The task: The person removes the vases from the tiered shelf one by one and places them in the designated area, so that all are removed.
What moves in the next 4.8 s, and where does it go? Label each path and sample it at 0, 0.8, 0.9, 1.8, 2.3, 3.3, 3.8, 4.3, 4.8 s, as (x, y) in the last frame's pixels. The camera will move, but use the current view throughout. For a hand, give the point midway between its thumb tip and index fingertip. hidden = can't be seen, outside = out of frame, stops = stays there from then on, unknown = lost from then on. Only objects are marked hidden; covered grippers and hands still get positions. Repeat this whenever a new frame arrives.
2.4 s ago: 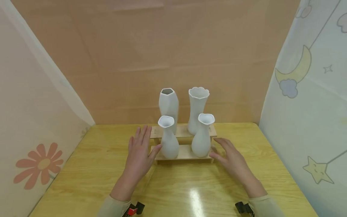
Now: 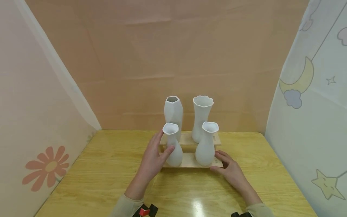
small white bulbous vase: (173, 147) (173, 147) (174, 147) (172, 147) (160, 142) (133, 134) (129, 136) (126, 138) (124, 139)
left hand: (171, 138) (175, 142) (176, 142) (174, 143) (161, 137) (134, 130) (129, 131) (125, 133) (124, 135)

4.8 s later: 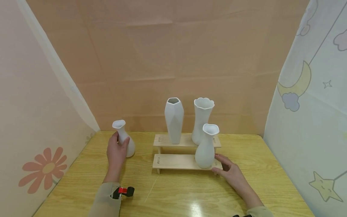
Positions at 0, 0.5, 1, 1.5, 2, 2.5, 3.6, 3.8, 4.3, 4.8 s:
left hand: (124, 136) (123, 136) (123, 136) (112, 129) (127, 124) (151, 122) (204, 132) (209, 135) (213, 139) (213, 140)

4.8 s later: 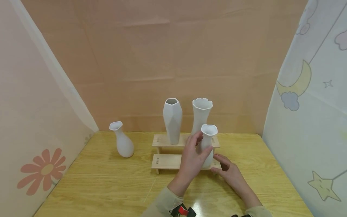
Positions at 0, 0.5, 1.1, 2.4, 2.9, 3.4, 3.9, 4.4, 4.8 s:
small white bulbous vase: (206, 148) (206, 148) (207, 148) (195, 148) (170, 150) (147, 143) (140, 140) (138, 140) (136, 142)
left hand: (211, 141) (212, 142) (212, 144) (199, 144) (173, 146) (148, 138) (141, 136) (137, 136) (137, 138)

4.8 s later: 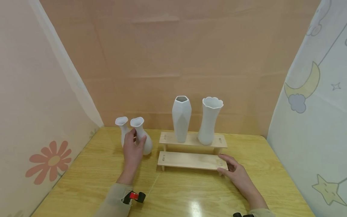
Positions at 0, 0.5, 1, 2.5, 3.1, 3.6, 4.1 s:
left hand: (142, 134) (142, 135) (145, 134) (141, 129) (145, 122) (165, 117) (177, 115)

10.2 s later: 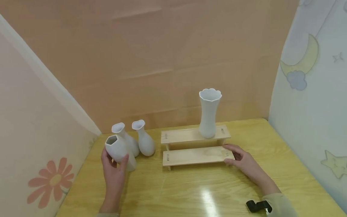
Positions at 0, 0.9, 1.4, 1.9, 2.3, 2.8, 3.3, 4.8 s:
left hand: (118, 151) (117, 151) (117, 152) (116, 151) (107, 149) (121, 139) (146, 126) (207, 111)

